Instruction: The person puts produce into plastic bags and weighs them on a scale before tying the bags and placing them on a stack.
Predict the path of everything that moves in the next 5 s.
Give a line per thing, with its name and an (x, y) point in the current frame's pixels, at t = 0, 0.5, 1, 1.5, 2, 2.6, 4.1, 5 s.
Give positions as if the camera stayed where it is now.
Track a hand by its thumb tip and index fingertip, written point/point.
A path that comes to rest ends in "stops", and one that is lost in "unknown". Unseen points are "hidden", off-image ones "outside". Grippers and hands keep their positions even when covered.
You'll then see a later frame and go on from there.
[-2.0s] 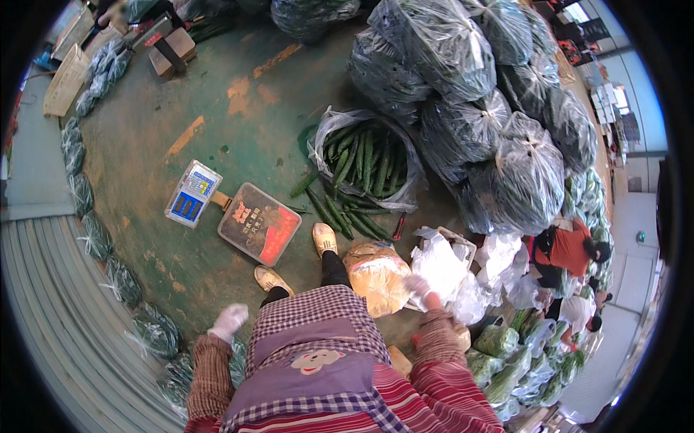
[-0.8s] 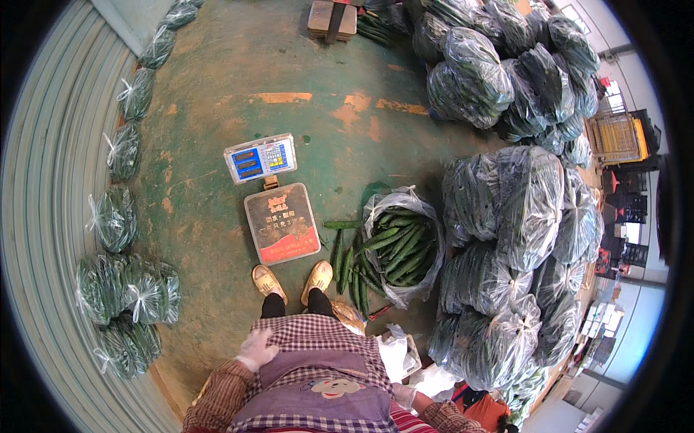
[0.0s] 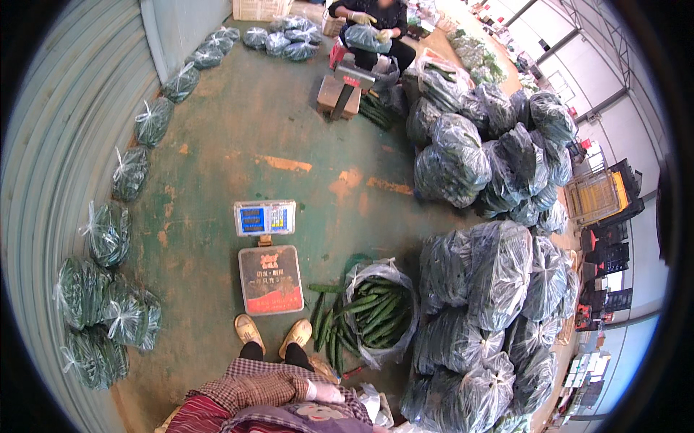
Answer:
black smartphone: hidden hidden outside (360, 384) (344, 384) (338, 393) outside hidden
left hand: (337, 409)/(337, 408) (344, 414)/(344, 414) (317, 366)/(320, 366) (264, 355)/(266, 355) (272, 331)/(274, 333) (293, 331)/(298, 330) (325, 351)/(327, 346) (308, 366)/(318, 357)
right hand: (358, 388)/(355, 389) (362, 371)/(359, 374) outside (357, 397)/(354, 398) (344, 396)/(343, 397) (328, 393)/(327, 394) outside (349, 375)/(360, 373)

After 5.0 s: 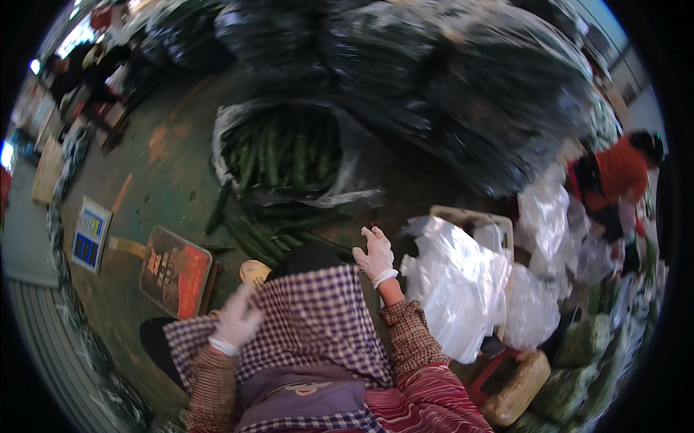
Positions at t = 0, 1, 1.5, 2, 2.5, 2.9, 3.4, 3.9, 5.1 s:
clear plastic bag: hidden hidden (397, 251) (396, 300) (304, 114) (211, 290) (152, 297) (164, 328) (99, 304)
stack of flat plastic bags: (455, 284) (450, 288) (461, 295) (461, 290) (436, 285) (414, 258) stops
left hand: (259, 311)/(250, 284) (245, 319)/(254, 297) (365, 308)/(396, 274) (395, 284)/(406, 276) (202, 150)/(219, 150) (143, 246)/(151, 246) (122, 311)/(129, 314) (141, 316)/(121, 312) (112, 354)/(105, 347)
right hand: (355, 250)/(365, 230) (455, 268)/(480, 267) (390, 299)/(389, 299) (408, 279)/(403, 273) (466, 256)/(467, 259) (253, 246)/(245, 240) (145, 260)/(140, 253) (153, 282)/(160, 281) (154, 258)/(156, 256)

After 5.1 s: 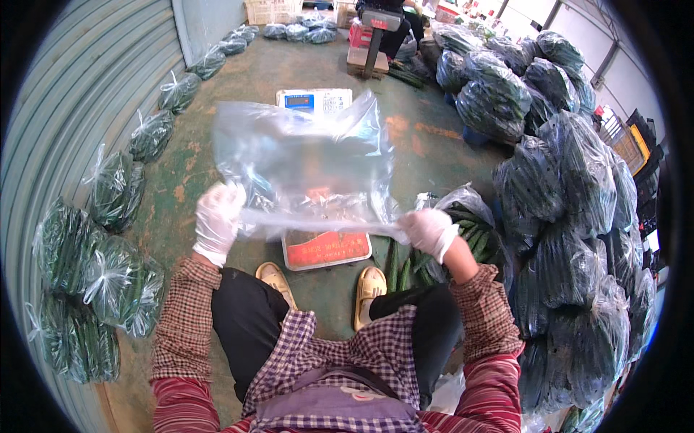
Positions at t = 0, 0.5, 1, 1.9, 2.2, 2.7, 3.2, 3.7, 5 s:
clear plastic bag: (307, 168) (320, 193) (310, 213) (329, 202) (351, 200) (328, 199) (310, 194) (324, 201) (365, 182)
pair of cucumbers: hidden hidden (388, 243) (444, 256) (480, 233) (367, 179) (313, 206) (329, 208) (329, 208)
pair of cucumbers: hidden hidden hidden hidden hidden hidden hidden (371, 234) (420, 273)
left hand: (238, 199)/(245, 187) (225, 177)/(231, 163) (245, 171)/(246, 169) (261, 166)/(272, 161) (293, 167)/(298, 160) (281, 166)/(292, 167) (239, 172)/(248, 174) (251, 167)/(261, 162) (326, 184)/(321, 160)
right hand: (406, 227)/(404, 225) (429, 155)/(420, 147) (396, 226)/(403, 234) (451, 244)/(461, 232) (513, 222)/(507, 199) (356, 191)/(351, 154) (328, 202)/(315, 192) (361, 253)/(365, 243) (404, 308)/(406, 301)

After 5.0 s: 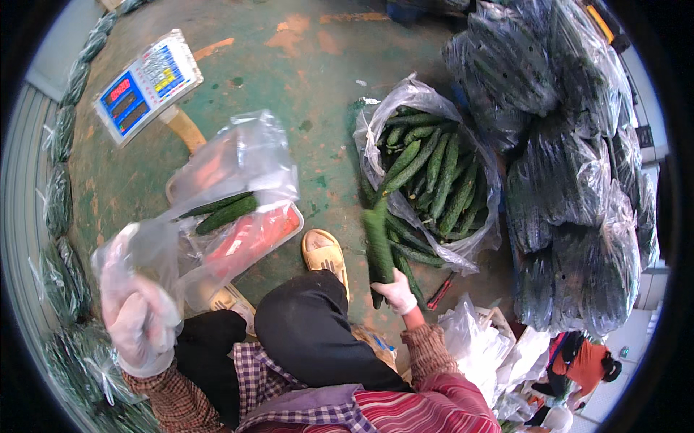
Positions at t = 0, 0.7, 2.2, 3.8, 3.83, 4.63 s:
clear plastic bag: (211, 211) (167, 243) (227, 213) (185, 208) (192, 208) (239, 196)
pair of cucumbers: (378, 249) (199, 223) (233, 219) hidden hidden hidden
pair of cucumbers: hidden hidden (432, 257) (203, 209) (204, 216) hidden
left hand: (136, 295)/(126, 228) (102, 285)/(91, 225) (133, 259)/(120, 208) (110, 275)/(104, 204) (107, 278)/(97, 208) (137, 249)/(117, 190)
right hand: (374, 285)/(375, 271) (250, 200)/(238, 181) (418, 309)/(406, 270) (234, 244)/(221, 211) (257, 247)/(242, 218) (393, 241)/(397, 218)

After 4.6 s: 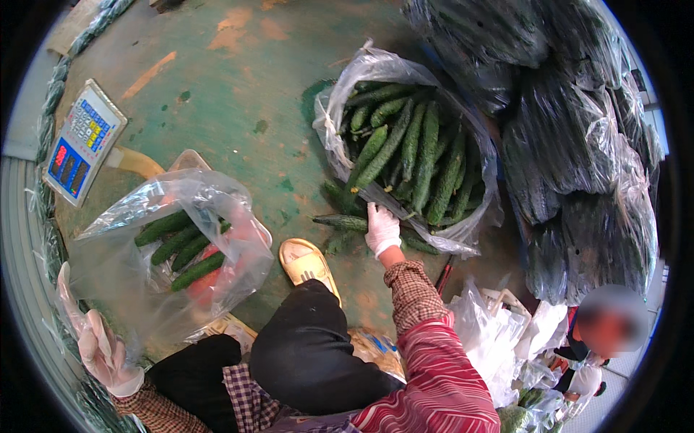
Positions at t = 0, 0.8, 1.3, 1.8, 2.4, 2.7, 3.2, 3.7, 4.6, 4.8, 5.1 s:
clear plastic bag: (168, 249) (129, 303) (114, 305) (166, 261) (138, 272) (102, 319) (128, 295) (169, 261) (105, 317) (101, 320) (112, 268)
pair of cucumbers: (363, 223) (385, 242) (180, 246) (180, 246) hidden hidden hidden hidden hidden hidden hidden
pair of cucumbers: hidden hidden hidden (358, 198) (367, 240) (66, 343) (160, 284) (188, 284) hidden hidden hidden
pair of cucumbers: hidden hidden hidden hidden hidden hidden hidden (437, 145) (113, 342) (104, 292) (117, 254)
left hand: (92, 333)/(68, 279) (85, 354)/(65, 292) (79, 359)/(63, 302) (85, 336)/(63, 301) (78, 332)/(59, 277) (91, 363)/(71, 296) (82, 355)/(64, 306) (93, 328)/(66, 269) (74, 348)/(61, 285) (72, 355)/(61, 293) (49, 326)/(44, 269)
right hand: (372, 233)/(372, 207) (401, 314)/(388, 278) (219, 220)/(215, 205) (350, 220)/(362, 213) (372, 263)/(382, 229) (160, 341)/(110, 244) (207, 275)/(192, 252) (417, 178)/(429, 176) (255, 304)/(202, 249) (189, 247)/(164, 219) (228, 151)/(213, 131)

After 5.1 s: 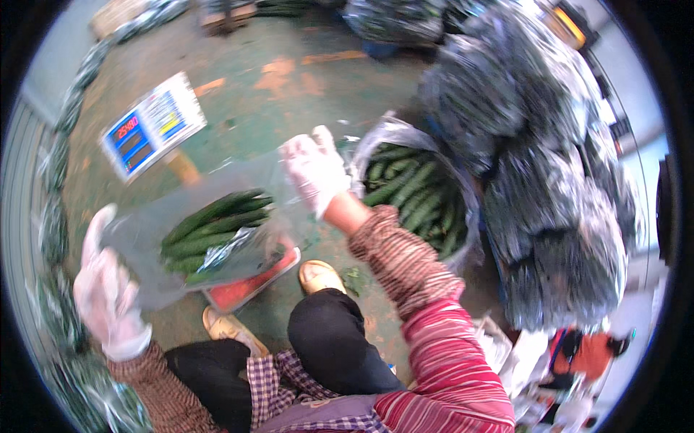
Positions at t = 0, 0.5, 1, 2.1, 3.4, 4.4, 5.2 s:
clear plastic bag: (201, 233) (248, 230) (255, 233) (198, 253) (244, 239) (244, 244) (252, 233)
pair of cucumbers: (390, 186) (390, 186) (382, 196) (216, 248) (216, 248) hidden hidden
pair of cucumbers: hidden hidden hidden hidden (431, 212) (222, 244) (222, 244)
left hand: (99, 265)/(102, 213) (150, 276)/(129, 215) (160, 263)/(132, 221) (110, 287)/(104, 245) (151, 257)/(132, 216) (127, 280)/(115, 226) (149, 269)/(126, 216)
right hand: (298, 176)/(288, 157) (398, 198)/(424, 186) (371, 189)/(384, 199) (288, 230)/(280, 221) (439, 248)/(418, 220) (406, 225)/(402, 213) (444, 220)/(445, 222)

